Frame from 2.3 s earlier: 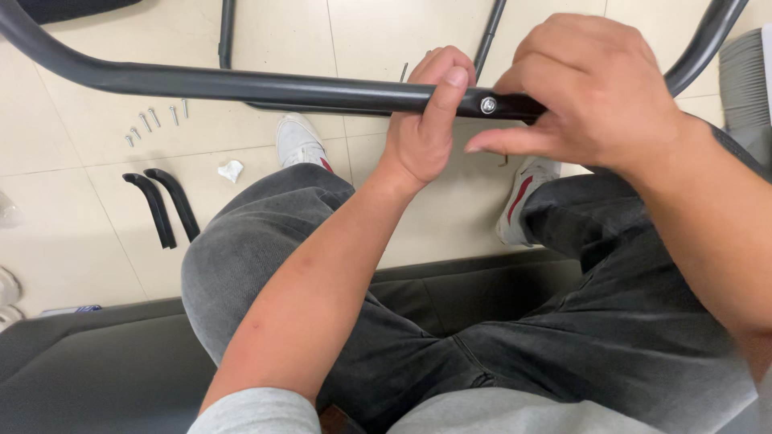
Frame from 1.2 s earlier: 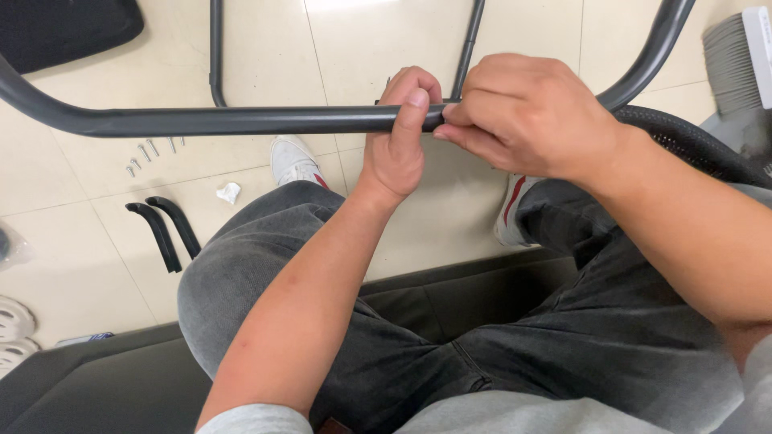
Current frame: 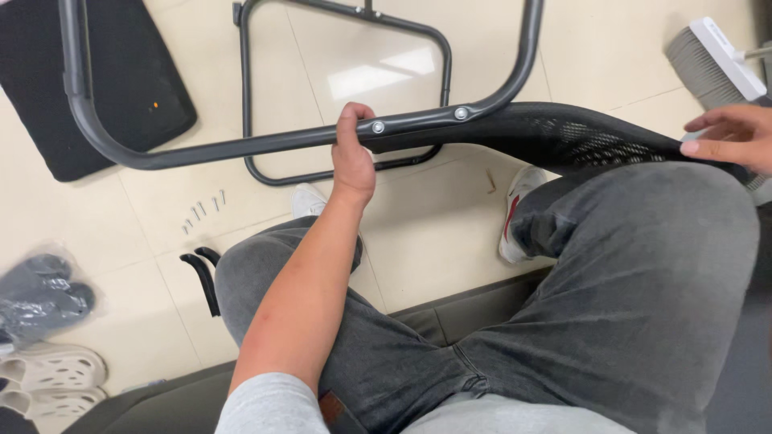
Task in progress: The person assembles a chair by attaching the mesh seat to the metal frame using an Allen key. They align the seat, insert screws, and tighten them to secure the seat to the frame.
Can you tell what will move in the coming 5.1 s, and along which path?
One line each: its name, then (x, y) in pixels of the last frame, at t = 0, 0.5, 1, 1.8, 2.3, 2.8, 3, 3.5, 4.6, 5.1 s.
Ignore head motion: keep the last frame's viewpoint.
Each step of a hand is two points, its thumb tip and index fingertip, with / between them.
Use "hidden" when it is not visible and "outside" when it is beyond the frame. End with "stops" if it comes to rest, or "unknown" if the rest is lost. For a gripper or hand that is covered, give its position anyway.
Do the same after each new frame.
black tubular chair frame: (308, 137) (319, 115) (299, 119) (296, 116) (297, 111) (302, 119) (302, 121) (295, 62) (378, 29) outside
black mesh chair back: (567, 135) (626, 123) (641, 117) (611, 119) (605, 114) (640, 120) (617, 116) (730, 34) outside (148, 83)
silver socket-head screw: (462, 113) (460, 85) (432, 93) (441, 89) (441, 87) (443, 91) (438, 95) outside hidden hidden
left hand: (345, 113)/(370, 127) (415, 139)/(389, 108) (421, 110)/(404, 92) (428, 106)/(408, 90) (430, 103)/(408, 86) (424, 114)/(401, 100) (424, 119)/(393, 106) (441, 39)/(403, 24) (229, 166)/(221, 159) (300, 132)/(265, 146)
right hand: (676, 149)/(688, 126) (690, 157)/(710, 132) (455, 113)/(441, 87) (448, 95)/(449, 84) (448, 90)/(456, 83) (467, 127)/(489, 110) (520, 216)/(533, 202) (484, 177)/(491, 175) (588, 59)/(591, 33) (527, 19)/outside

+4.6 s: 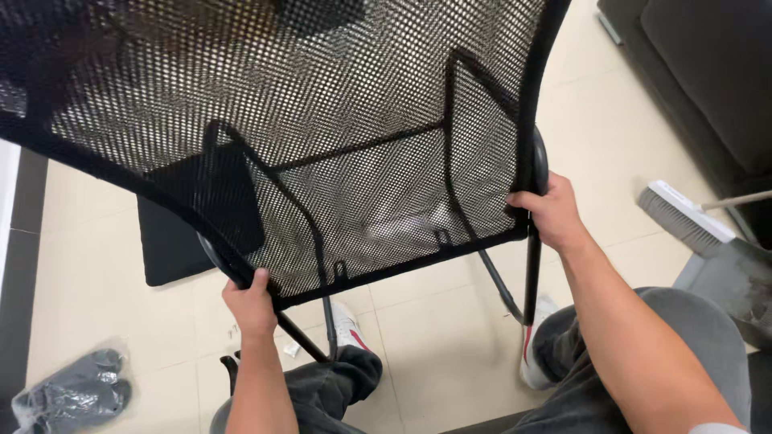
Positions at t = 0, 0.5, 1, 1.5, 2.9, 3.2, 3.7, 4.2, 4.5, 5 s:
black tubular chair frame: (368, 181) (431, 144) (373, 199) (439, 205) (394, 205) (398, 213) (396, 213) (395, 214) (384, 210) (386, 211)
black mesh chair back: (326, 121) (229, 217) (284, 263) (286, 273) (284, 229) (285, 227) (269, 255) (259, 244) (258, 239) (253, 239)
left hand: (265, 268)/(261, 264) (321, 246)/(297, 257) (354, 245)/(366, 240) (392, 269)/(395, 276) (380, 234)/(374, 220) (374, 230)/(365, 202) (352, 240)/(333, 234) (354, 232)/(321, 220) (353, 233)/(323, 203) (353, 237)/(324, 199)
right hand: (511, 196)/(509, 180) (436, 179)/(439, 160) (412, 220)/(411, 203) (389, 241)/(386, 230) (432, 227)/(433, 214) (436, 224)/(438, 214) (436, 216)/(439, 210) (431, 221)/(431, 207) (433, 224)/(432, 208) (438, 221)/(434, 207)

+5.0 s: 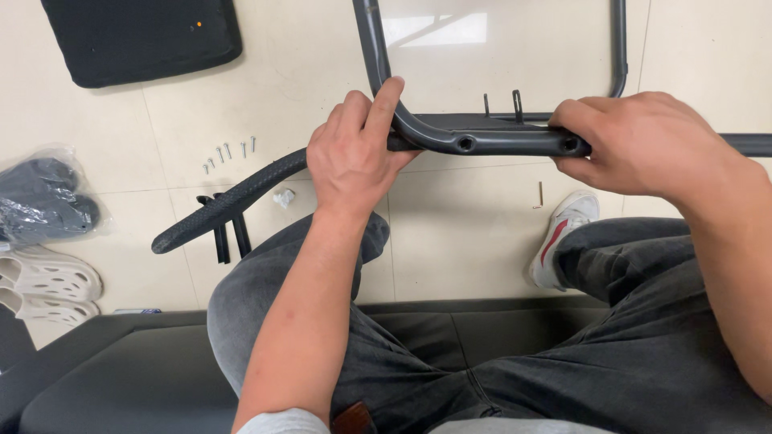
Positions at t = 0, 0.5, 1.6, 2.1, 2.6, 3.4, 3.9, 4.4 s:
black tubular chair frame: (516, 143) (512, 144) (459, 203) stops
black mesh chair back: (277, 172) (264, 186) outside stops
left hand: (423, 147)/(395, 78) (423, 155)/(392, 67) outside outside outside outside outside outside
right hand: (570, 157)/(572, 131) (562, 156)/(567, 128) outside outside outside outside (574, 385)/(588, 365) outside

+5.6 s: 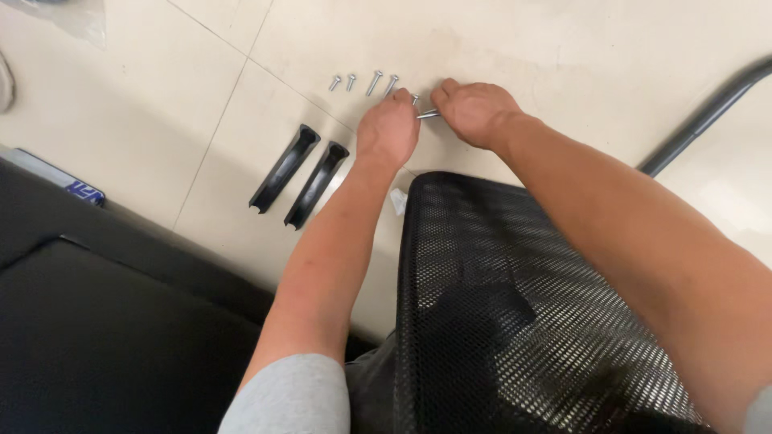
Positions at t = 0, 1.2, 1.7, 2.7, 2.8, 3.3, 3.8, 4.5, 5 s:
black tubular chair frame: (706, 115) (741, 282) (708, 293) (684, 264) (682, 265) (683, 270) (682, 274) (615, 251) (633, 231)
black mesh chair back: (531, 313) (607, 173) (591, 149) (588, 127) (580, 126) (571, 119) (575, 113) (616, 139) (632, 144)
Allen key with silver tip: (429, 115) outside outside outside outside outside outside outside outside
long silver screw: (415, 100) hidden outside hidden hidden hidden hidden (711, 104) (698, 107)
left hand: (414, 116)/(405, 115) outside outside outside outside outside outside (696, 184)/(719, 139) (687, 178)/(714, 139)
right hand: (447, 118)/(446, 112) outside outside outside outside outside outside outside outside

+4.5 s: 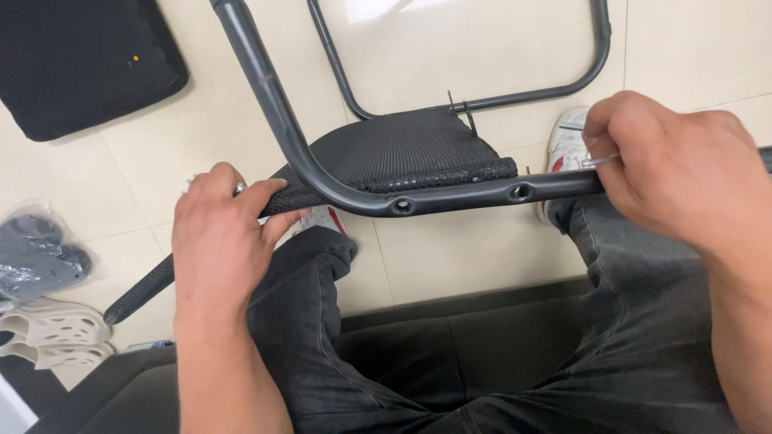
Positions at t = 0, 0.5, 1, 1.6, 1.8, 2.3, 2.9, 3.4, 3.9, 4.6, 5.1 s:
black tubular chair frame: (461, 198) (447, 188) (445, 182) (440, 177) (440, 176) (442, 180) (443, 178) (441, 183) stops
black mesh chair back: (314, 175) (329, 168) (321, 181) (326, 189) (325, 189) (337, 162) stops
Allen key with silver tip: (602, 160) (592, 161) (583, 150) (576, 146) (577, 148) (577, 154) (578, 151) (572, 158) (576, 153) (711, 152) (650, 178)
long silver screw: (564, 122) (569, 113) (567, 104) (558, 103) (560, 106) (561, 107) (562, 104) (557, 110) (557, 109) (623, 110) (544, 165)
long silver screw: (239, 188) (249, 185) (259, 183) (284, 177) (280, 175) hidden hidden hidden hidden hidden hidden
left hand: (302, 221)/(277, 188) (305, 213)/(274, 191) (314, 209)/(279, 192) (348, 204)/(303, 183) (347, 203)/(298, 182) (363, 203)/(300, 124) (371, 205)/(304, 126) (386, 209)/(311, 154) (383, 204)/(307, 151) (380, 202)/(303, 157) (375, 191)/(308, 160)
right hand: (604, 150)/(599, 129) (597, 130)/(609, 128) (595, 120)/(601, 117) (586, 116)/(593, 121) (587, 120)/(593, 119) (587, 123)/(594, 120) (584, 123)/(593, 117) (583, 130)/(590, 125) (580, 124)/(588, 114) (619, 134)/(633, 106) (578, 176)/(575, 162)

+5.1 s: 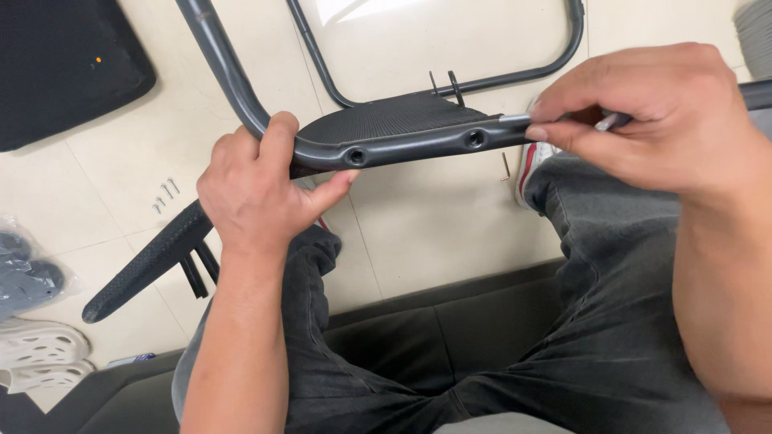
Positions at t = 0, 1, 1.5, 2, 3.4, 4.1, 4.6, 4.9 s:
Allen key with silver tip: (613, 121) (509, 186) (516, 201) (510, 209) (512, 182) (503, 177) (502, 162) (501, 164)
long silver screw: (516, 118) (469, 131) (468, 144) (464, 149) (464, 143) (470, 151) (473, 148) (476, 139)
right hand: (548, 127)/(545, 112) (486, 148)/(473, 143) (475, 147)/(486, 151) (471, 153)/(473, 150) (480, 154)/(464, 137) (472, 174)/(477, 136) (467, 178)/(485, 132) (465, 157)/(492, 138)

